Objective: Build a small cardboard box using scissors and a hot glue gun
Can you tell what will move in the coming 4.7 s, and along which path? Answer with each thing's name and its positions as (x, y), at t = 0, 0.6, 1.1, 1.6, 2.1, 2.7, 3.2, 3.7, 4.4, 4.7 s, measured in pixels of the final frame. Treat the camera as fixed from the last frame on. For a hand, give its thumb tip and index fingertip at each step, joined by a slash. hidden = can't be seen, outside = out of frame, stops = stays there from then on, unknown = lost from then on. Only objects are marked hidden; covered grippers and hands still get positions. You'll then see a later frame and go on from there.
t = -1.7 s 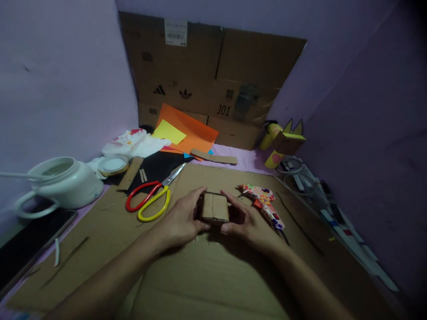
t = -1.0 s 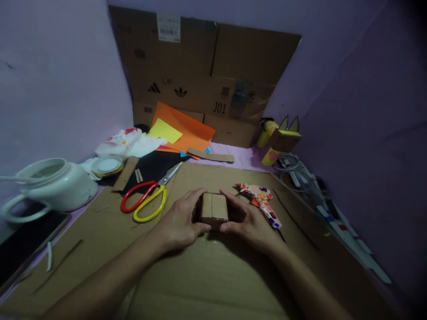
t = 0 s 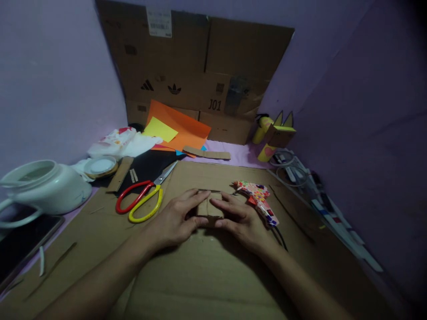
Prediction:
small cardboard box: (209, 207) (210, 208) (210, 208) (210, 208) (210, 208) (210, 207) (209, 207) (210, 208) (214, 199) (212, 200)
left hand: (205, 218)/(211, 192) (205, 218)/(212, 194) (205, 219)/(214, 195) (205, 219)/(214, 194) (205, 218)/(213, 195) (205, 218)/(213, 195) (206, 218)/(214, 195) (205, 219)/(214, 195) (200, 203)/(196, 185) (203, 206)/(201, 198)
right hand: (214, 223)/(212, 200) (215, 222)/(212, 201) (215, 222)/(211, 201) (214, 221)/(211, 201) (214, 222)/(211, 201) (214, 222)/(211, 201) (215, 221)/(210, 201) (215, 221)/(211, 201) (224, 203)/(223, 182) (219, 205)/(220, 186)

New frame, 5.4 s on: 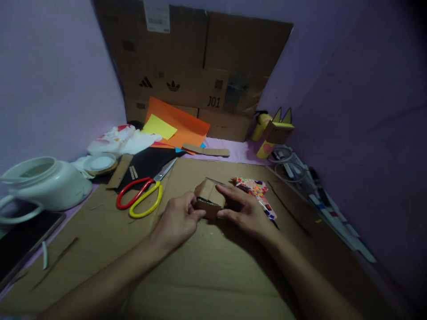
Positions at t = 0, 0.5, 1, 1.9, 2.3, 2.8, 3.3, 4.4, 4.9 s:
left hand: (201, 210)/(198, 212) (201, 209)/(193, 206) (206, 210)/(198, 174) (207, 211)/(198, 200) (213, 213)/(207, 180) (211, 213)/(212, 184) (209, 212)/(211, 186) (212, 212)/(213, 183) (208, 189)/(209, 187)
right hand: (216, 213)/(214, 186) (218, 214)/(213, 187) (219, 213)/(213, 187) (215, 210)/(222, 193) (214, 208)/(222, 181) (215, 202)/(215, 182) (215, 207)/(216, 180) (224, 196)/(218, 189) (222, 196)/(219, 190)

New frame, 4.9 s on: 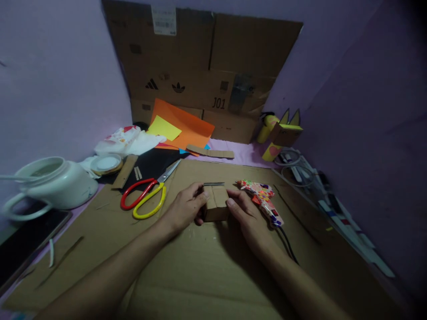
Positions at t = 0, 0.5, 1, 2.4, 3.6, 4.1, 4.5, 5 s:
small cardboard box: (216, 202) (217, 203) (217, 203) (218, 203) (221, 208) (224, 196) (220, 196) (219, 200)
left hand: (212, 192)/(213, 190) (211, 193)/(212, 182) (220, 212)/(213, 184) (214, 221)/(215, 187) (212, 194)/(209, 185) (211, 201)/(209, 191) (210, 202)/(210, 193) (210, 203)/(213, 207)
right hand: (227, 199)/(224, 193) (228, 202)/(226, 179) (227, 203)/(224, 182) (222, 216)/(223, 185) (229, 208)/(222, 185) (228, 202)/(232, 179) (224, 203)/(231, 183) (232, 201)/(235, 184)

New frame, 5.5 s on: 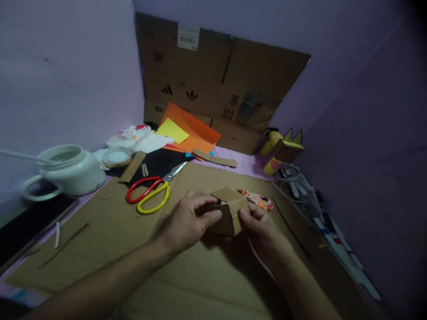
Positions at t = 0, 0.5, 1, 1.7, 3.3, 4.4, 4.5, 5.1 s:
left hand: (217, 212)/(220, 207) (218, 217)/(225, 216) (220, 218)/(227, 219) (216, 216)/(216, 212) (225, 225)/(216, 189) (229, 232)/(233, 203) (229, 230)/(232, 201) (226, 234)/(222, 191)
right hand: (238, 212)/(231, 207) (233, 214)/(230, 215) (233, 214)/(229, 218) (233, 214)/(229, 212) unknown

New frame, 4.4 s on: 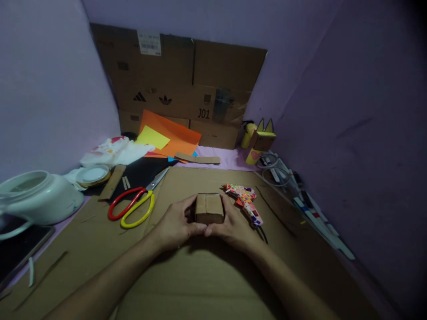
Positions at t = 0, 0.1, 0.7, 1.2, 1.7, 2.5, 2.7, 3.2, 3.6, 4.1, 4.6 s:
small cardboard box: (209, 209) (210, 209) (213, 212) (203, 205) (198, 199) (203, 202) (202, 201) (204, 200) (217, 204) (199, 211) (196, 209)
left hand: (212, 230)/(215, 201) (212, 228)/(214, 199) (210, 232)/(204, 191) (206, 224)/(207, 192) (199, 213)/(201, 198) (196, 203)/(206, 198) (198, 204)/(207, 192) (204, 206)/(209, 190) (214, 239)/(193, 185) (205, 221)/(194, 189) (206, 223)/(195, 191)
right hand: (199, 232)/(208, 196) (201, 231)/(212, 189) (202, 230)/(211, 195) (205, 221)/(213, 184) (207, 216)/(208, 185) (193, 232)/(213, 187) (194, 225)/(215, 187) (207, 218)/(217, 189) (207, 216)/(228, 191) (210, 219)/(203, 197) (212, 218)/(203, 200)

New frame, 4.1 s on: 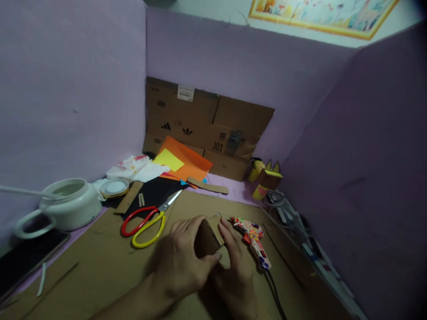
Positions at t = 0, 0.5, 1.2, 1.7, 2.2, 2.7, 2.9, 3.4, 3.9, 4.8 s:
small cardboard box: (213, 241) (210, 238) (217, 244) (222, 240) (220, 242) (221, 242) (217, 239) (218, 230) (218, 232) (219, 237)
left hand: (218, 253)/(209, 217) (219, 255)/(210, 220) (187, 207)/(199, 209) (228, 268)/(212, 212) (221, 262)/(219, 221) (221, 258)/(216, 220) (219, 252)/(216, 218) (207, 227)/(209, 211) (213, 234)/(206, 210) (210, 227)/(209, 212)
right hand: (221, 251)/(219, 227) (224, 251)/(220, 230) (213, 257)/(229, 231) (217, 265)/(233, 229) (215, 251)/(232, 233) (217, 252)/(234, 232) (215, 251)/(230, 227) (214, 246)/(229, 222) (208, 250)/(224, 222) (233, 249)/(222, 230)

